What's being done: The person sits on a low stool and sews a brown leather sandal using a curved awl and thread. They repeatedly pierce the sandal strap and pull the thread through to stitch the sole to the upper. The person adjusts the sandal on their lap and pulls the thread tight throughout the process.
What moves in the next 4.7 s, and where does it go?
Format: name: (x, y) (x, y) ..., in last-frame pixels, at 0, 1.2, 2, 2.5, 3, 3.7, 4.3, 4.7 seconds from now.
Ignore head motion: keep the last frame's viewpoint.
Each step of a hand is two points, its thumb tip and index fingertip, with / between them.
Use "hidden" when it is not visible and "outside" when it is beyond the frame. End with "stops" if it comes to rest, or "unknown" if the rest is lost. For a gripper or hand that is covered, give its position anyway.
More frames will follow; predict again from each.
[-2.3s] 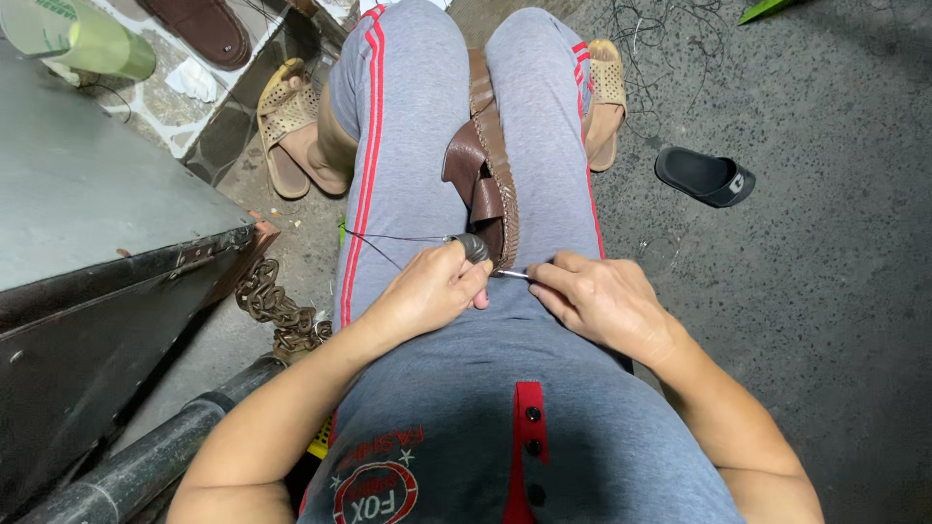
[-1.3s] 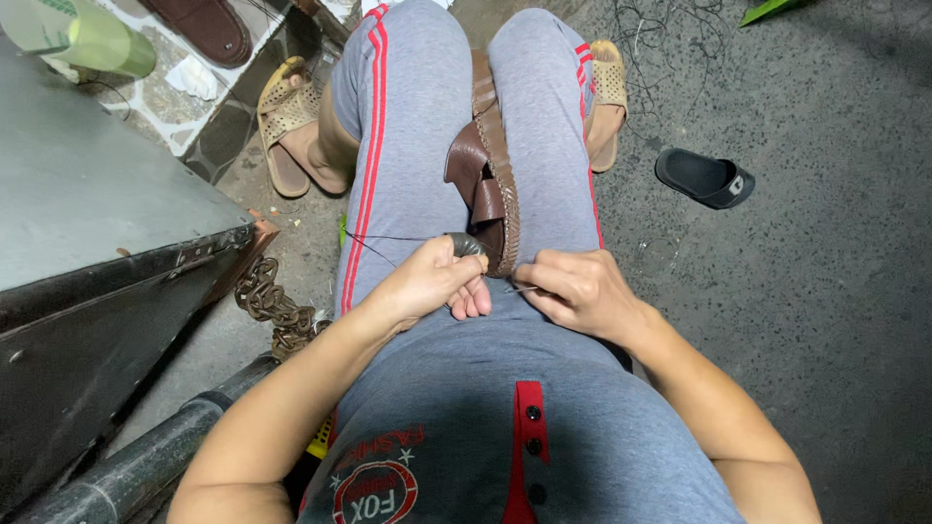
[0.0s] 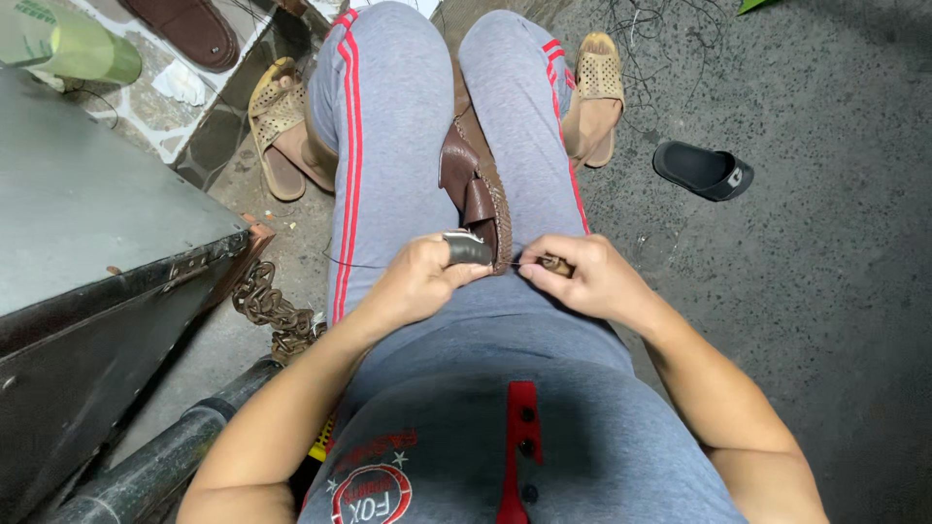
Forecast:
brown leather sandal: (476, 173) (484, 173) (483, 165) (484, 167) (479, 146) stops
wooden-handled awl: (552, 263) (542, 259) (537, 258) (525, 257) (527, 281) (523, 257) stops
black thread: (371, 265) (378, 210) (380, 221) (380, 221) (380, 221) (395, 233) (411, 236) (392, 224)
left hand: (486, 268)/(493, 266) (276, 130)/(283, 144) (518, 282)/(512, 226) (517, 274)/(508, 224) (516, 285)/(505, 235) (283, 182)/(268, 195) (351, 167)/(339, 179) (470, 272)/(458, 272)
right hand: (523, 272)/(517, 262) (556, 283)/(533, 239) (564, 274)/(524, 255) (532, 269)/(517, 258) (548, 295)/(522, 273) (541, 267)/(514, 252) (540, 267)/(524, 254) (543, 267)/(525, 253)

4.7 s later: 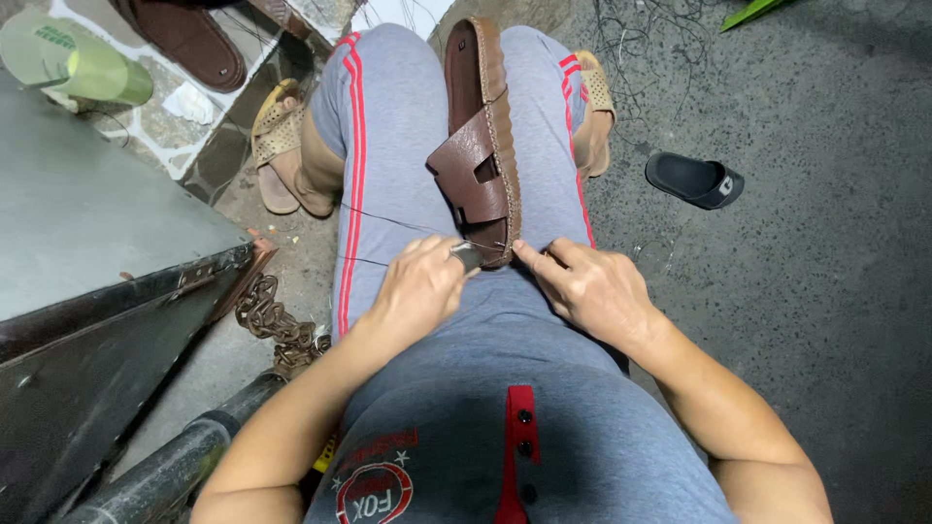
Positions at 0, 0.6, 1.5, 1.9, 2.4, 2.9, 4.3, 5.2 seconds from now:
wooden-handled awl: (526, 256) (525, 258) (578, 277) (573, 268) (533, 270) (557, 264) (565, 248) (592, 214)
black thread: (393, 227) (387, 223) (405, 223) (392, 237) (388, 241) (396, 244) (535, 187) (491, 247)
left hand: (469, 275)/(458, 275) (490, 248)/(492, 245) (498, 225)/(498, 220) (492, 273)/(467, 282) (495, 261)/(487, 280) (507, 275)/(483, 284) (467, 183)/(477, 188) (463, 226)/(467, 234)
right hand: (540, 267)/(522, 254) (542, 266)/(519, 255) (609, 291)/(571, 264) (536, 280)/(539, 273) (543, 280)/(527, 263) (557, 277)/(544, 264) (534, 265)/(531, 260) (583, 231)/(571, 180)

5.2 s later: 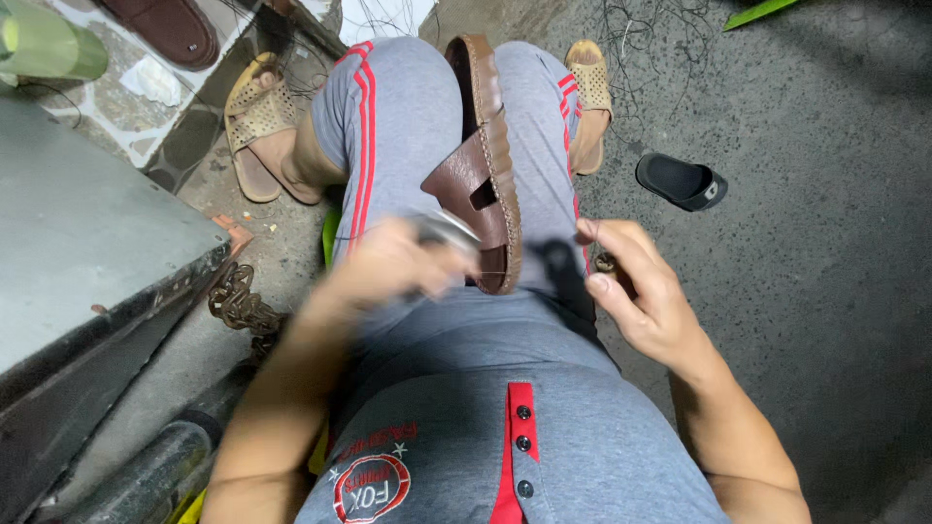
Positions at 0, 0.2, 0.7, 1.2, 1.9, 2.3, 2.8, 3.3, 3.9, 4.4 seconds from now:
wooden-handled awl: (603, 262) (563, 284) (537, 280) (534, 274) (524, 290) (524, 297) (533, 301) (581, 314) (549, 325) (557, 297)
black thread: (491, 271) (362, 209) (377, 243) (377, 243) (374, 268) (373, 281) (454, 290) (529, 298) (384, 284) (376, 284)
left hand: (466, 257)/(469, 264) (207, 158)/(217, 166) (514, 302)/(513, 243) (520, 289)/(516, 239) (472, 301)/(463, 300) (486, 300)/(485, 295) (485, 302)/(488, 276) (494, 299)/(489, 302) (503, 303)/(497, 301) (475, 296)/(478, 302)
right hand: (592, 279)/(583, 224) (574, 303)/(552, 265) (556, 296)/(523, 269) (558, 292)/(529, 272) (534, 305)/(518, 290) (534, 308)/(515, 295) (554, 319)/(519, 290) (570, 333)/(551, 299) (516, 338)/(517, 321) (574, 296)/(554, 283)

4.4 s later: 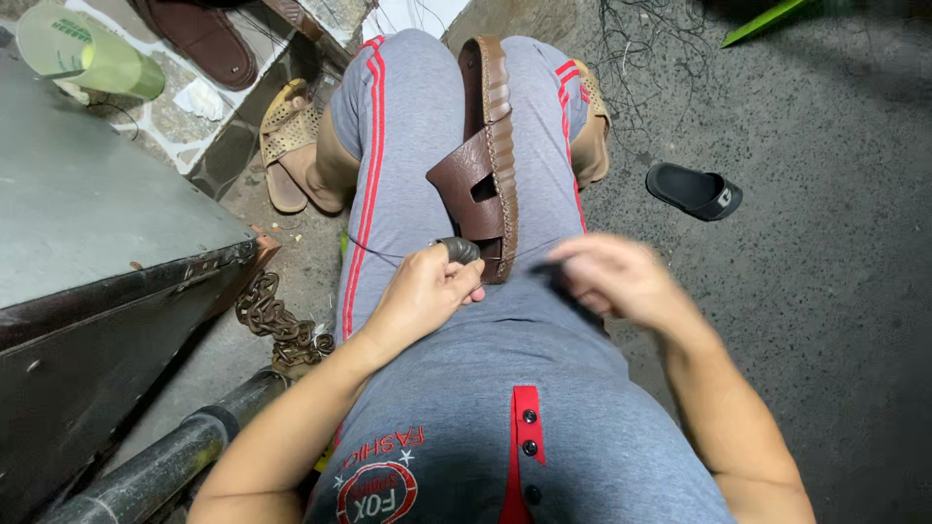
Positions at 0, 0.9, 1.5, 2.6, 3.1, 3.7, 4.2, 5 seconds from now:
wooden-handled awl: (555, 268) (555, 256) (576, 250) (538, 257) (530, 255) (519, 274) (527, 265) (588, 274)
black thread: (382, 253) (366, 236) (382, 219) (377, 237) (377, 237) (366, 253) (376, 252) (394, 250)
left hand: (476, 270)/(480, 277) (463, 187)/(467, 202) (512, 261)/(529, 246) (512, 277)/(511, 198) (513, 276)/(506, 198) (475, 282)/(476, 276) (482, 256)/(477, 264) (498, 255)/(499, 236)
right hand: (571, 264)/(552, 255) (529, 278)/(525, 273) (539, 273)/(538, 268) (565, 276)/(530, 253) (537, 268)/(518, 252) (526, 287)/(510, 262) (539, 273)/(516, 261) (635, 284)/(587, 266)

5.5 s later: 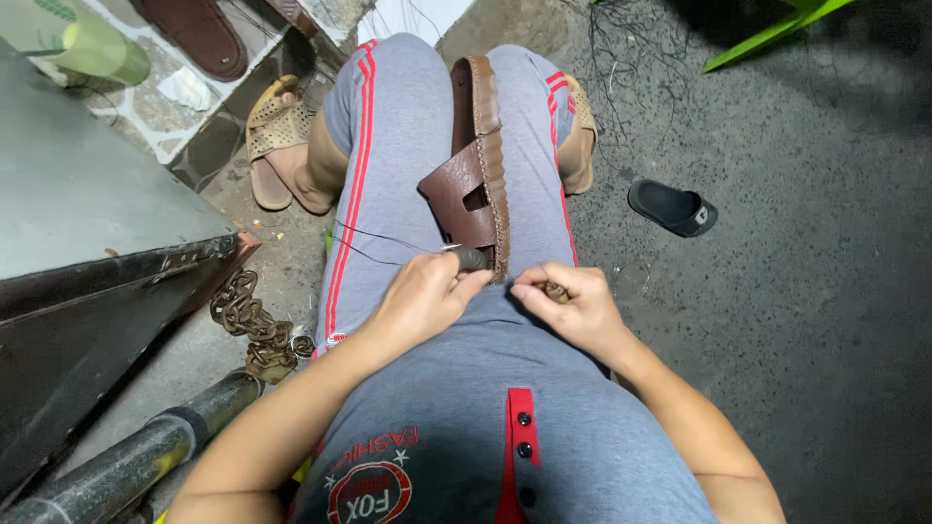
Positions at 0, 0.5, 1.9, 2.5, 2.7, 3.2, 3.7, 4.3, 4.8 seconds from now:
wooden-handled awl: (552, 290) (517, 287) (571, 264) (563, 252) (561, 254) (556, 256) (573, 253) (525, 261) (523, 261)
black thread: (380, 242) (376, 241) (373, 236) (522, 257) (438, 240) (455, 233) (420, 245) (354, 252) (354, 252)
left hand: (485, 279)/(462, 287) (480, 282)/(475, 288) (470, 279)/(464, 280) (373, 300)/(393, 272) (455, 134)/(450, 172) (471, 83)/(462, 120) (183, 148)/(208, 157) (484, 239)/(484, 223) (496, 234)/(481, 223)
right hand: (516, 291)/(516, 288) (530, 305)/(517, 284) (530, 280)/(538, 253) (527, 269)/(535, 272) (525, 272)/(527, 274) (522, 277)/(531, 281) (583, 273)/(562, 230) (547, 280)/(513, 256) (540, 275)/(512, 257)

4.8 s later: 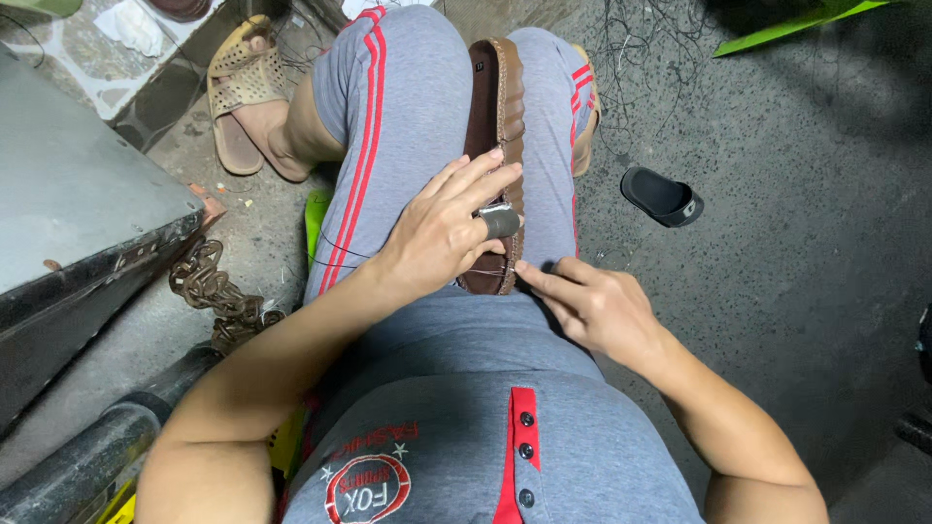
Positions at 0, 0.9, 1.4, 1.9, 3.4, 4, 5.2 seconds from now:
brown leather sandal: (495, 164) (489, 189) (480, 185) (484, 178) (482, 183) (479, 171) (465, 174)
wooden-handled awl: (530, 277) (513, 289) (515, 291) (573, 303) (577, 290) (547, 264) (530, 247)
black thread: (345, 253) (349, 269) (355, 266) (371, 267) (358, 278) (347, 259) (354, 233)
left hand: (504, 245)/(488, 232) (477, 321)/(484, 313) (469, 285)/(450, 295) (490, 281)/(494, 268) (487, 299)/(455, 298) (471, 272)/(440, 283) (484, 295)/(419, 287)
right hand: (546, 293)/(518, 272) (520, 299)/(504, 290) (528, 298)/(508, 290) (615, 324)/(566, 292) (552, 300)/(559, 258) (524, 263)/(526, 261) (494, 256)/(484, 235)

